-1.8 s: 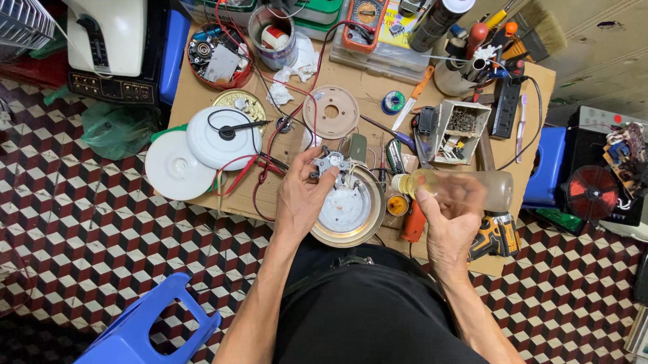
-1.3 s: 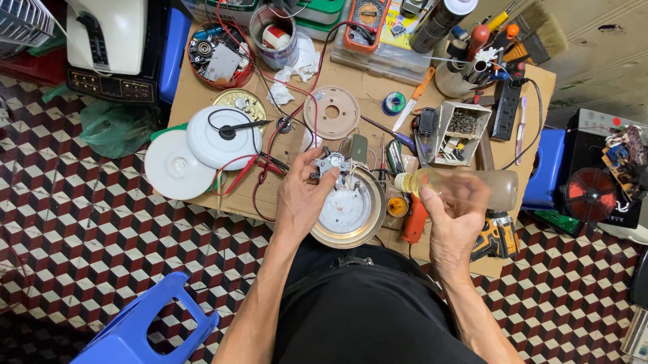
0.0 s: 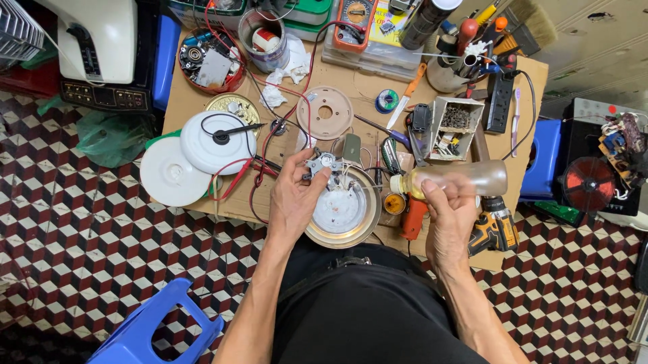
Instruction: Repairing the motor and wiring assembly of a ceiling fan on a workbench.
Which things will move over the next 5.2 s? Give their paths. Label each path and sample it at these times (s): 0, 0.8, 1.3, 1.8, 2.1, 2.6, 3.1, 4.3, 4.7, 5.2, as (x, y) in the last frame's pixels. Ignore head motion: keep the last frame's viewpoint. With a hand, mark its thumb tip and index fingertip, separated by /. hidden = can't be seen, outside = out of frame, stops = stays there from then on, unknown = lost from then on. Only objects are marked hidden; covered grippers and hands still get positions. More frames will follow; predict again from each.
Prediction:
clear plastic oil bottle: (453, 180) (455, 177) (431, 163) (461, 167) (447, 164) (432, 159) (452, 158) (347, 66) stops
left hand: (327, 173)/(312, 150) (326, 172)/(312, 151) (325, 172)/(311, 151) (325, 172)/(312, 153) (326, 173)/(315, 153) (327, 176)/(316, 155) (322, 174)/(311, 153) (314, 167)/(306, 154) stops
right hand: (428, 185)/(442, 175) (431, 180)/(446, 168) (410, 170)/(420, 157) (443, 169)/(451, 159) (424, 171)/(439, 159) (409, 169)/(424, 153) (437, 161)/(442, 154) (382, 97)/(379, 99) (366, 184)/(365, 170) (428, 179)/(428, 165)

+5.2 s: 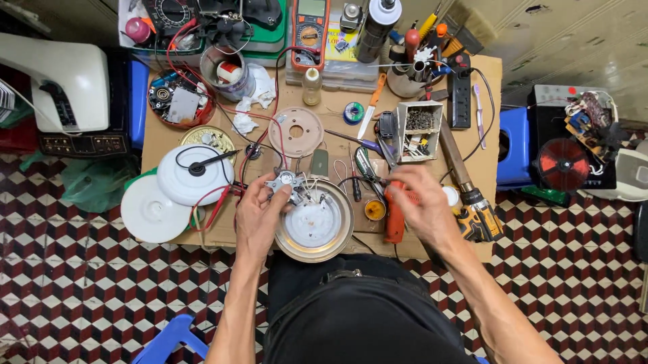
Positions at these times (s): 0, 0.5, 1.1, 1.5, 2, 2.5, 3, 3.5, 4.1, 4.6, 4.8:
right hand: (395, 190)/(393, 177) (334, 204)/(322, 192) (332, 206)/(327, 196) (331, 202)/(329, 191) (338, 196)/(337, 195) (312, 197)/(312, 188) (286, 198)/(288, 192) (288, 199)/(291, 189) (281, 201)/(283, 193) (284, 196)/(289, 194) (284, 195)/(290, 192)

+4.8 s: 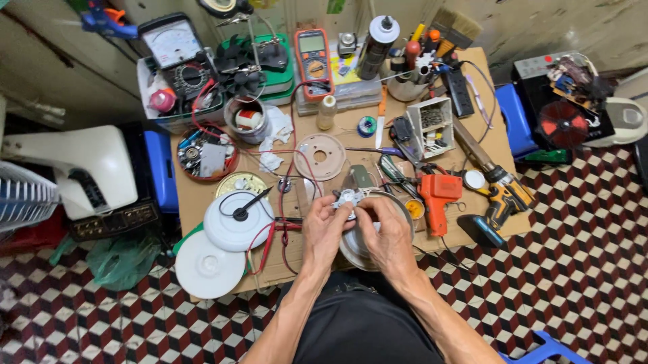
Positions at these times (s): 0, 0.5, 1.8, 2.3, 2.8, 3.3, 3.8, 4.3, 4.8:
yellow and black cordless drill: (507, 193) (507, 193) (507, 193) (507, 193) (507, 193) (507, 193) (507, 193) (492, 196) (570, 200)
small metal switch assembly with wires: (348, 200) (350, 198) (336, 207) (330, 207) (340, 201) (326, 203) (321, 202) (329, 202) (330, 202)
crumpled white tissue: (280, 131) (280, 131) (265, 133) (311, 116) (413, 123) (362, 155) (306, 153) stops
left hand: (344, 205)/(336, 197) (346, 204)/(337, 197) (332, 211)/(326, 207) (329, 210)/(324, 204) (341, 202)/(330, 197) (330, 204)/(315, 199) (327, 203)/(310, 198) (334, 202)/(315, 196) (333, 204)/(315, 197)
right hand: (356, 211)/(361, 206) (363, 210)/(367, 204) (274, 135)/(267, 133) (312, 107)/(306, 111) (427, 118)/(422, 117) (381, 140)/(372, 143) (387, 134)/(384, 118) (470, 205)/(475, 209) (541, 213)/(551, 212)

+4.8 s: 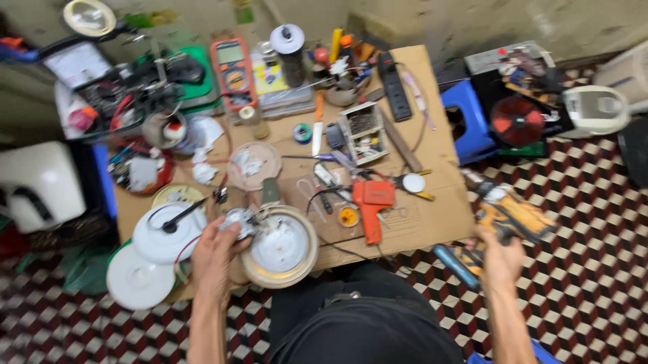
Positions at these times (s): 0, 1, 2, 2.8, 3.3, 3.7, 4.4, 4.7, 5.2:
yellow and black cordless drill: (508, 215) (383, 297) (372, 297) (388, 307) (384, 300) (388, 297) (373, 303) stops
right hand: (479, 229)/(491, 227) (351, 331)/(359, 304) (344, 333)/(350, 304) (353, 341)/(357, 322) (350, 334)/(357, 315) (354, 333)/(361, 315) (341, 336)/(344, 313) (344, 333)/(344, 310) (351, 336)/(349, 308)

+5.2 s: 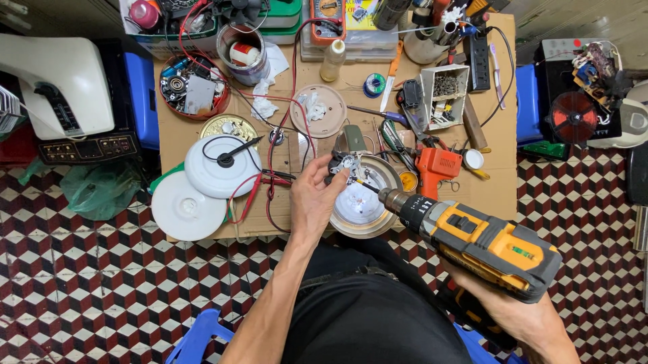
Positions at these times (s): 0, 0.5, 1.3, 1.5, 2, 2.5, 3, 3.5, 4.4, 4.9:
yellow and black cordless drill: (484, 249) (484, 232) (480, 233) (484, 232) (480, 240) (480, 249) (494, 247) (507, 241) (482, 234) (481, 234)
right hand: (460, 280)/(455, 255) (458, 262)/(453, 231) (455, 263)/(447, 237) (453, 265)/(447, 241) (451, 272)/(441, 247) (456, 280)/(450, 250) (458, 275)/(453, 249) (463, 263)/(468, 257) (446, 262)/(446, 239) (448, 262)/(443, 240)

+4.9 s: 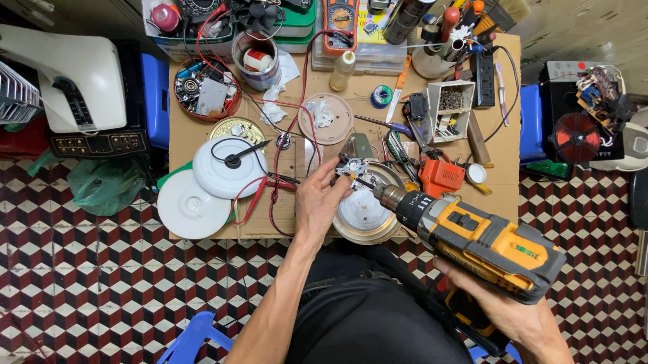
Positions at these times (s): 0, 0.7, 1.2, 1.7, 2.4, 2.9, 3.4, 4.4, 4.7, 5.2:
yellow and black cordless drill: (484, 246) (485, 248) (489, 245) (481, 252) (484, 246) (483, 242) (477, 239) (495, 222) (496, 209) (497, 213)
small metal switch assembly with wires: (353, 169) (356, 168) (357, 168) (357, 168) (359, 169) (359, 169) (358, 170) (344, 185) (341, 179) (330, 183)
left hand: (348, 176)/(339, 156) (351, 178)/(340, 155) (352, 178)/(343, 155) (354, 177)/(344, 155) (355, 178)/(347, 155) (356, 179)/(348, 156) (356, 179)/(348, 156) (346, 188)/(328, 167) (350, 214)/(335, 198) (364, 203)/(359, 192)
right hand: (450, 272)/(446, 250) (459, 278)/(447, 254) (446, 273)/(451, 251) (444, 282)/(443, 257) (448, 273)/(451, 242) (449, 275)/(450, 244) (452, 273)/(452, 247) (476, 253)/(473, 226) (476, 242)/(471, 218) (485, 247)/(476, 221)

